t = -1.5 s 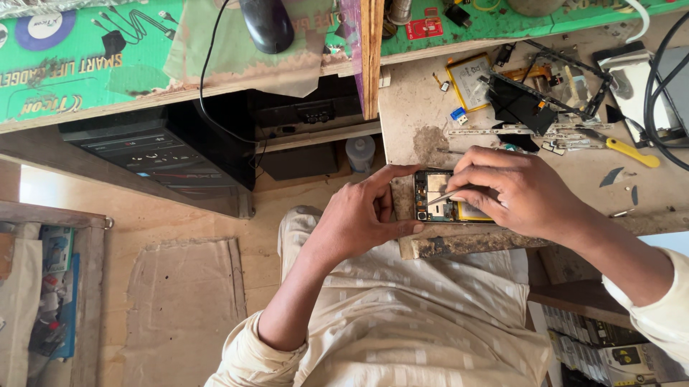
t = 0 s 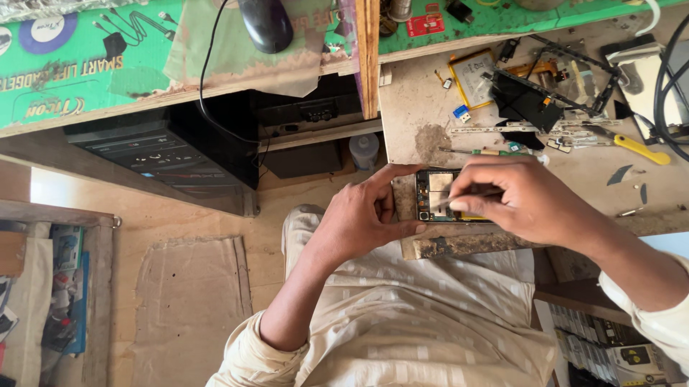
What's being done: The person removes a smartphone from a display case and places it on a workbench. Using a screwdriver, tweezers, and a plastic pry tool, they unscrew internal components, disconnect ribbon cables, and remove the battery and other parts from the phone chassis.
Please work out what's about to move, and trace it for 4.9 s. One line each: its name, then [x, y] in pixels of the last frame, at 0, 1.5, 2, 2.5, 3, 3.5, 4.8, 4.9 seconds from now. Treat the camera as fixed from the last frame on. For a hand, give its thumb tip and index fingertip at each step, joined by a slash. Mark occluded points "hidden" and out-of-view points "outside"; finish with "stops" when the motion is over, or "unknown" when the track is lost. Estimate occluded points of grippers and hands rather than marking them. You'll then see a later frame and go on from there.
opened smartphone chassis: [461, 196] [459, 195] [459, 195] [461, 195] [462, 195] [463, 195] [476, 196] [476, 196]
metal tweezers: [465, 195] [450, 202] [450, 202] [464, 195] [452, 202] [455, 198] [525, 143] [526, 144]
left hand: [421, 233]/[417, 165] [417, 230]/[421, 226] [416, 232]/[422, 218] [416, 230]/[420, 218] [415, 230]/[419, 220] [416, 231]/[419, 217] [420, 220]/[408, 168] [426, 231]/[412, 164]
right hand: [454, 208]/[456, 197] [456, 212]/[456, 200] [455, 211]/[456, 199] [453, 203]/[454, 191] [454, 210]/[457, 200] [453, 206]/[455, 196] [520, 155]/[505, 155] [510, 161]/[496, 159]

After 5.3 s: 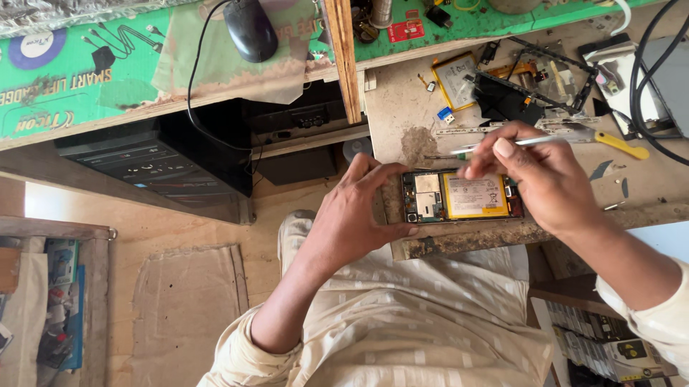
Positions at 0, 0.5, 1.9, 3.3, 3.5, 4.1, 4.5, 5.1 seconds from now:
opened smartphone chassis: [463, 196] [458, 196] [429, 161] [417, 160] stops
metal tweezers: [506, 145] [483, 180] [569, 149] [522, 156] stops
yellow-edged phone battery: [476, 196] [476, 196] [438, 173] [424, 174] stops
yellow-handled blade tool: [615, 143] [615, 143] [615, 143] [615, 143] [617, 135] [629, 134] [634, 162] [594, 185]
left hand: [414, 233]/[404, 166] [412, 233]/[405, 169] [372, 129]/[450, 119] [366, 123]/[449, 112] stops
right hand: [495, 153]/[483, 158] [454, 201]/[469, 173] [539, 136]/[536, 123] [627, 133]/[632, 126] [596, 145]/[605, 136] [623, 131]/[627, 122] [626, 131]/[615, 124] [687, 156]/[674, 157]

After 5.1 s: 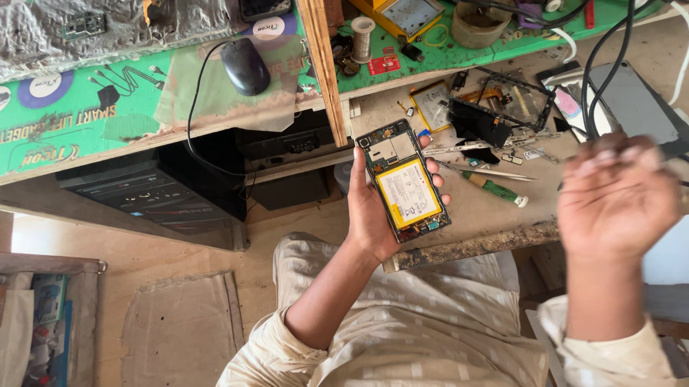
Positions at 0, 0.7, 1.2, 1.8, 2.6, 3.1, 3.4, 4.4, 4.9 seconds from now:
yellow-handled blade tool: [553, 194] [488, 231] [480, 250] [465, 287] [477, 232] [468, 278] [465, 274] [531, 154] [507, 162]
left hand: [352, 147]/[427, 137] [360, 147]/[442, 146] [361, 146]/[441, 145] [362, 148]/[440, 150] [364, 149]/[438, 151] [364, 148]/[434, 150] [365, 148]/[431, 151] [356, 151]/[423, 147] [358, 151]/[426, 146]
right hand: [633, 167]/[623, 169] [457, 224]/[455, 218] [456, 235]/[450, 227] [455, 246]/[441, 235] [461, 235]/[453, 225] [459, 240]/[447, 228] [453, 235]/[445, 225] [542, 181]/[556, 180] [510, 176]/[515, 163]

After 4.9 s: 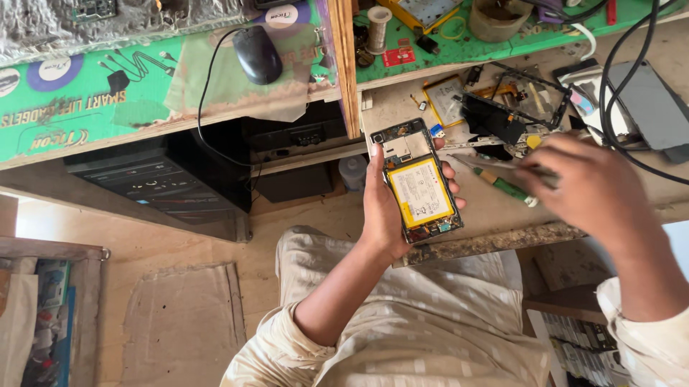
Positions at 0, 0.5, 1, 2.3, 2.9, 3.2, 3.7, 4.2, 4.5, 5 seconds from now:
opened smartphone chassis: [417, 181] [417, 181] [420, 182] [414, 178] [416, 182] [418, 187] [419, 185] [410, 183] [406, 183] [403, 182]
metal tweezers: [497, 164] [561, 189] [547, 257] [479, 284] [481, 289] [482, 273] [546, 244] [528, 138] [476, 138] [480, 150]
yellow-edged phone battery: [420, 192] [421, 194] [424, 196] [419, 191] [422, 193] [441, 186] [461, 135] [461, 135] [456, 143] [457, 133]
left hand: [373, 144]/[442, 141] [372, 144]/[444, 142] [374, 144]/[453, 146] [375, 147]/[441, 145] [379, 146]/[447, 147] [381, 149]/[446, 152] [386, 145]/[446, 148] [369, 148]/[433, 144] [358, 150]/[429, 142] [354, 152]/[424, 139]
right hand: [525, 174]/[531, 161] [555, 189]/[560, 185] [496, 233]/[496, 221] [465, 239]/[449, 227] [461, 235]/[448, 229] [465, 230]/[452, 226] [490, 206]/[488, 196] [508, 152]/[503, 140] [479, 172]/[453, 126] [478, 146]/[467, 131]

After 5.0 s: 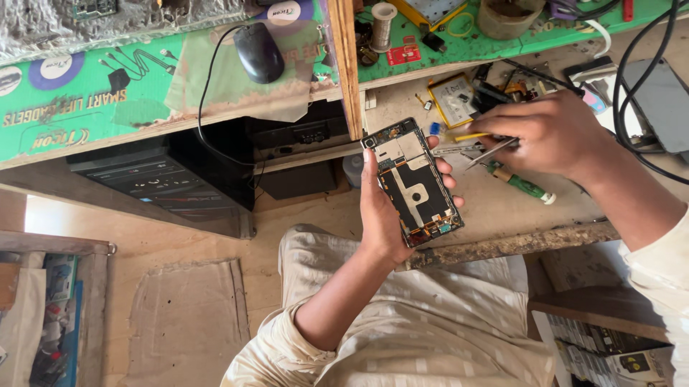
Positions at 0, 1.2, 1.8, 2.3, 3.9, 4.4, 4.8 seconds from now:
opened smartphone chassis: [412, 183] [410, 186] [425, 185] [426, 186] [430, 191] stops
metal tweezers: [493, 151] [457, 99] [656, 332] hidden [556, 217] hidden hidden
yellow-edged phone battery: [468, 132] [406, 117] stops
left hand: [363, 151]/[435, 139] [361, 154]/[436, 142] [371, 144]/[461, 150] [370, 147]/[465, 147] [387, 152]/[467, 160] stops
right hand: [489, 146]/[478, 130] [444, 126]/[433, 110] [586, 363]/[563, 344] outside/[517, 376] [475, 199]/[474, 193] outside/[466, 381] unknown

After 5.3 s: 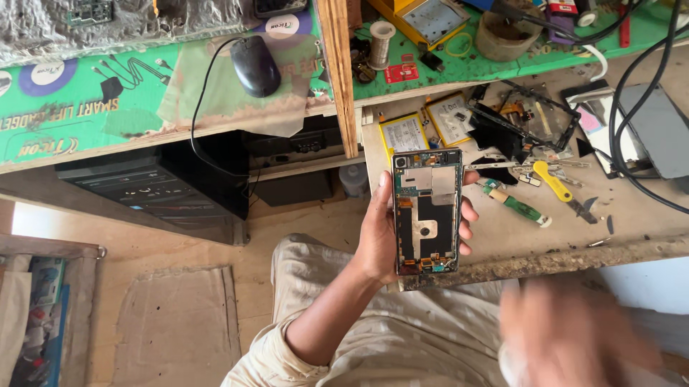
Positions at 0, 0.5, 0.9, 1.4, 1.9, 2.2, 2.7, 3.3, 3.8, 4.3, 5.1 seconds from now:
opened smartphone chassis: [427, 212] [426, 212] [429, 216] [434, 217] [436, 221] [436, 222] [432, 223] [431, 225] [432, 223] [425, 219] [426, 220]
metal tweezers: hidden [493, 182] [469, 196] [455, 200] [467, 178] [452, 199] [484, 188] [487, 182] [491, 181] [547, 144] [550, 120]
left hand: [381, 169]/[470, 180] [384, 173]/[459, 188] [389, 180]/[461, 201] [394, 186]/[459, 200] [402, 193]/[455, 200] [406, 192]/[458, 215] [393, 186]/[457, 196] [389, 181]/[465, 197] [391, 177]/[466, 201] [382, 169]/[468, 188] [384, 171]/[471, 190]
right hand: [509, 285]/[517, 282] [468, 159]/[467, 143] [455, 168]/[460, 151] [453, 172]/[461, 160] [453, 180]/[463, 158] [454, 179]/[465, 176] [461, 163]/[470, 150] [459, 157]/[460, 144] [464, 156]/[466, 152] [488, 148]/[489, 139] [550, 114]/[541, 90]

